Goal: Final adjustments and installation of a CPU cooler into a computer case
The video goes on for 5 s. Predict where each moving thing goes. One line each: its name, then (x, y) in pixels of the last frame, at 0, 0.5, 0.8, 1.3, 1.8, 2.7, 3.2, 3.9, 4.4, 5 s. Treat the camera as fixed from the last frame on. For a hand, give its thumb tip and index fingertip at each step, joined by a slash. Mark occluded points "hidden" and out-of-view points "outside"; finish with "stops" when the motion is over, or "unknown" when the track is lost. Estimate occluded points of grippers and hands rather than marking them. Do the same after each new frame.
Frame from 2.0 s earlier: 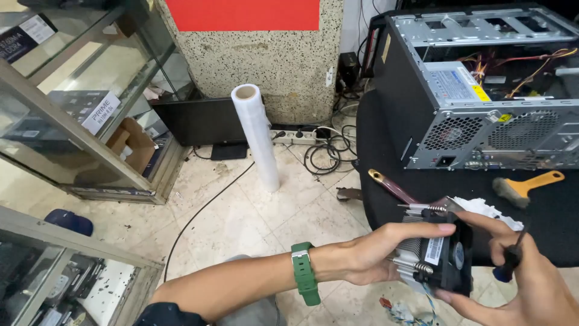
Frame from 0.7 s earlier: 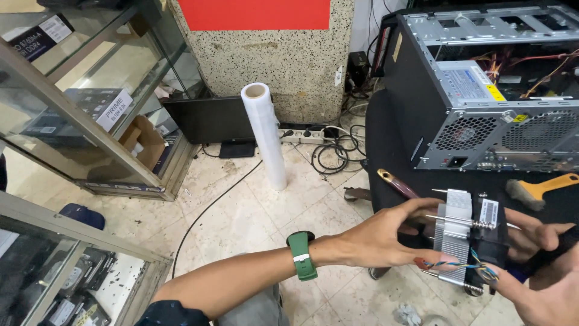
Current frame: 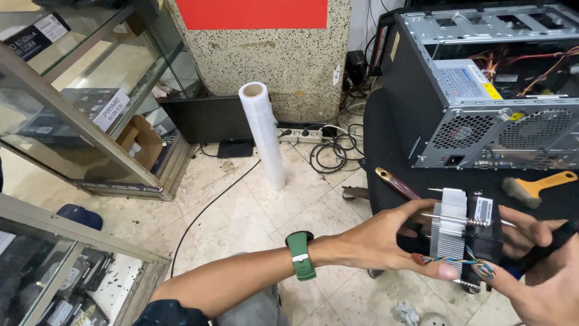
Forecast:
CPU cooler with black fan and aluminium heatsink: (464, 237) (462, 237) (462, 237) (462, 237) (462, 236) (462, 236) (463, 237) (474, 205) (459, 195) (448, 196)
black screwdriver with blue cap: (556, 240) (558, 235) (558, 236) (558, 234) (557, 234) (559, 233) (561, 234) (560, 215) outside (534, 248)
left hand: (446, 272)/(448, 207) (445, 261)/(444, 205) (445, 260)/(444, 205) (444, 260)/(443, 205) (444, 258)/(443, 205) (445, 258)/(444, 207) (447, 260)/(443, 207) (469, 244)/(470, 162) (462, 227)/(461, 167) (451, 226)/(455, 164)
right hand: (477, 260)/(528, 234) (476, 260)/(526, 237) (476, 261)/(524, 238) (475, 260)/(522, 237) (475, 260)/(523, 236) (475, 260)/(522, 237) (473, 257)/(519, 231) (471, 236)/(537, 223) (564, 228)/(569, 231) (550, 263)/(535, 238)

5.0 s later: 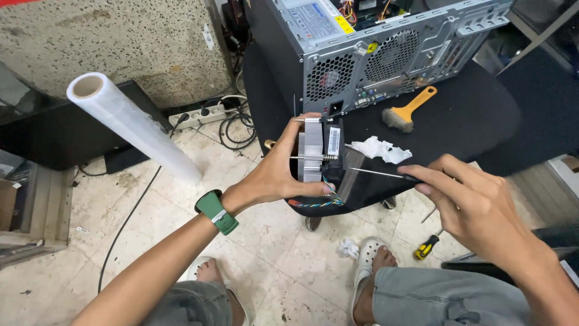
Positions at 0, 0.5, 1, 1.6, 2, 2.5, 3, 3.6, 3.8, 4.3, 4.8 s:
CPU cooler with black fan and aluminium heatsink: (322, 154) (323, 155) (324, 156) (325, 146) (326, 144) (327, 142) (331, 137) (335, 142) (336, 142) (338, 145) (340, 146)
black screwdriver with blue cap: (407, 177) (404, 179) (397, 182) (395, 177) (393, 177) (388, 181) (384, 186) (383, 192) (380, 196) stops
left hand: (331, 187)/(322, 116) (334, 192)/(325, 114) (334, 195)/(326, 119) (335, 183)/(321, 122) (330, 180)/(317, 116) (318, 121)/(326, 110) (337, 124)/(340, 101) (334, 126)/(342, 111) (334, 129)/(342, 109) (335, 131)/(343, 112) (335, 132)/(344, 115)
right hand: (421, 186)/(406, 167) (417, 183)/(398, 168) (405, 184)/(394, 170) (400, 192)/(393, 169) (400, 194)/(401, 172) (394, 199)/(395, 176) (387, 201)/(387, 181) (387, 202)/(383, 187) (387, 196)/(368, 208) (390, 202)/(373, 213) (384, 199)/(382, 190)

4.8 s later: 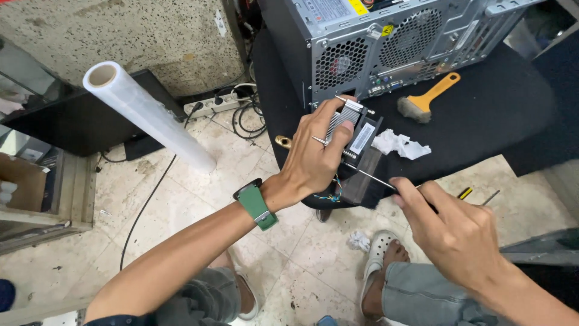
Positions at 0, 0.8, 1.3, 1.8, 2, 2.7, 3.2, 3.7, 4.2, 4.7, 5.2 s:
CPU cooler with black fan and aluminium heatsink: (351, 136) (351, 134) (351, 131) (357, 136) (350, 130) (351, 131) (355, 137) (350, 134) (314, 155) (328, 180) (351, 157)
black screwdriver with blue cap: (398, 190) (404, 187) (405, 184) (403, 190) (400, 183) (399, 184) (397, 195) (397, 188) (441, 169) (396, 156) (434, 128)
left hand: (346, 122)/(357, 103) (345, 120)/(356, 101) (346, 116)/(356, 99) (352, 123)/(362, 101) (344, 114)/(358, 101) (346, 116)/(355, 97) (351, 124)/(361, 101) (349, 120)/(356, 94) (287, 113)/(307, 122) (299, 137)/(300, 157) (320, 123)/(361, 133)
right hand: (397, 193)/(395, 184) (407, 193)/(403, 176) (403, 196)/(407, 180) (411, 186)/(390, 206) (395, 200)/(402, 178) (394, 196)/(400, 177) (399, 186)/(390, 213) (405, 187)/(390, 207) (435, 185)/(424, 205) (334, 223)/(386, 179) (380, 176)/(416, 158)

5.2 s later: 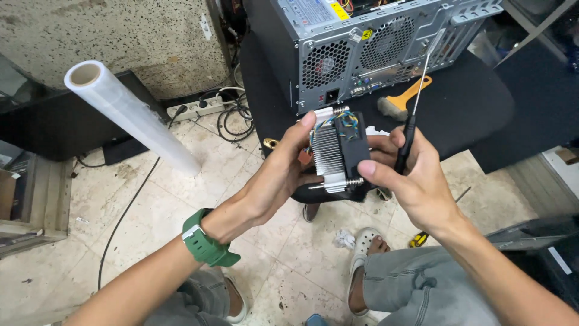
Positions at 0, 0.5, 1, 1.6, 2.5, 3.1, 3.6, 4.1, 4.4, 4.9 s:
CPU cooler with black fan and aluminium heatsink: (338, 149) (339, 145) (342, 141) (318, 148) (324, 143) (329, 143) (332, 134) (335, 125) (331, 134) (332, 138)
black screwdriver with blue cap: (412, 122) (403, 126) (402, 125) (424, 132) (397, 170) (393, 171) (393, 171) (388, 171) (378, 180) (373, 182)
left hand: (311, 116)/(348, 127) (348, 202)/(316, 92) (261, 161)/(317, 84) (328, 185)/(320, 114) (338, 180)/(328, 99) (344, 180)/(341, 107) (346, 175)/(340, 105) (325, 189)/(361, 101) (304, 186)/(344, 107) (311, 188)/(342, 104)
right hand: (365, 167)/(397, 150) (362, 159)/(391, 151) (367, 152)/(388, 147) (425, 143)/(406, 159) (402, 175)/(400, 166) (399, 175)/(392, 161) (400, 183)/(391, 161) (402, 182)/(391, 164) (392, 204)/(387, 176) (379, 196)/(374, 177)

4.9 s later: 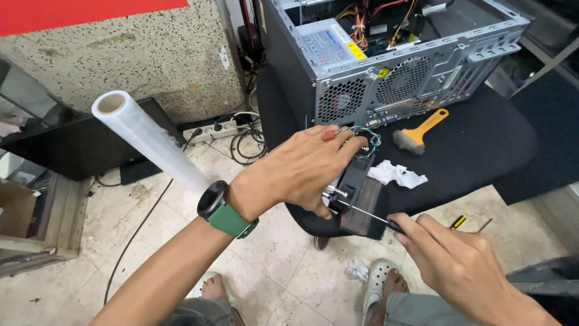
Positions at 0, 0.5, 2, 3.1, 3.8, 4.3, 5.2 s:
CPU cooler with black fan and aluminium heatsink: (348, 174) (347, 173) (336, 235) (355, 247) (383, 235) (375, 243) (354, 181)
black screwdriver with blue cap: (393, 225) (401, 227) (367, 179) stops
left hand: (326, 224)/(359, 142) (324, 220)/(358, 142) (327, 288)/(319, 181) (298, 251)/(299, 244) (300, 244)/(314, 227) (315, 261)/(301, 259) (311, 189)/(310, 188)
right hand: (398, 238)/(393, 218) (406, 236)/(403, 242) (347, 276)/(359, 174) (365, 282)/(390, 231) (393, 277)/(419, 219) (383, 284)/(400, 226) (351, 204)/(335, 162)

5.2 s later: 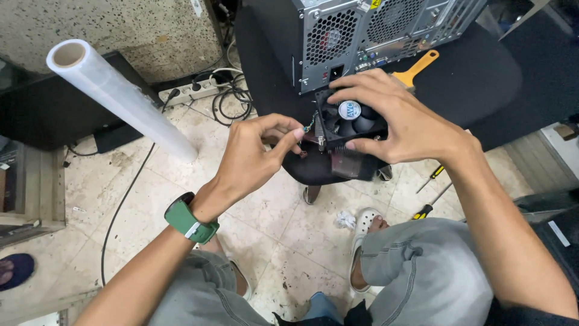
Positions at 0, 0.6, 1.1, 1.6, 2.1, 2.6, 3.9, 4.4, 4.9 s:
CPU cooler with black fan and aluminium heatsink: (349, 121) (335, 126) stops
left hand: (304, 134)/(304, 133) (302, 133)/(301, 128) (301, 127)/(300, 125) (303, 125)/(301, 120) (306, 121)/(301, 118) (301, 125)/(296, 120) (306, 128)/(298, 123) (307, 128)/(307, 120) (298, 121)/(301, 117)
right hand: (345, 147)/(328, 104) (308, 126)/(308, 124) (311, 122)/(302, 116) (314, 127)/(313, 119) (316, 116)/(315, 109) (309, 122)/(304, 120) (319, 110)/(319, 110) (326, 101)/(306, 101) (314, 138)/(310, 116)

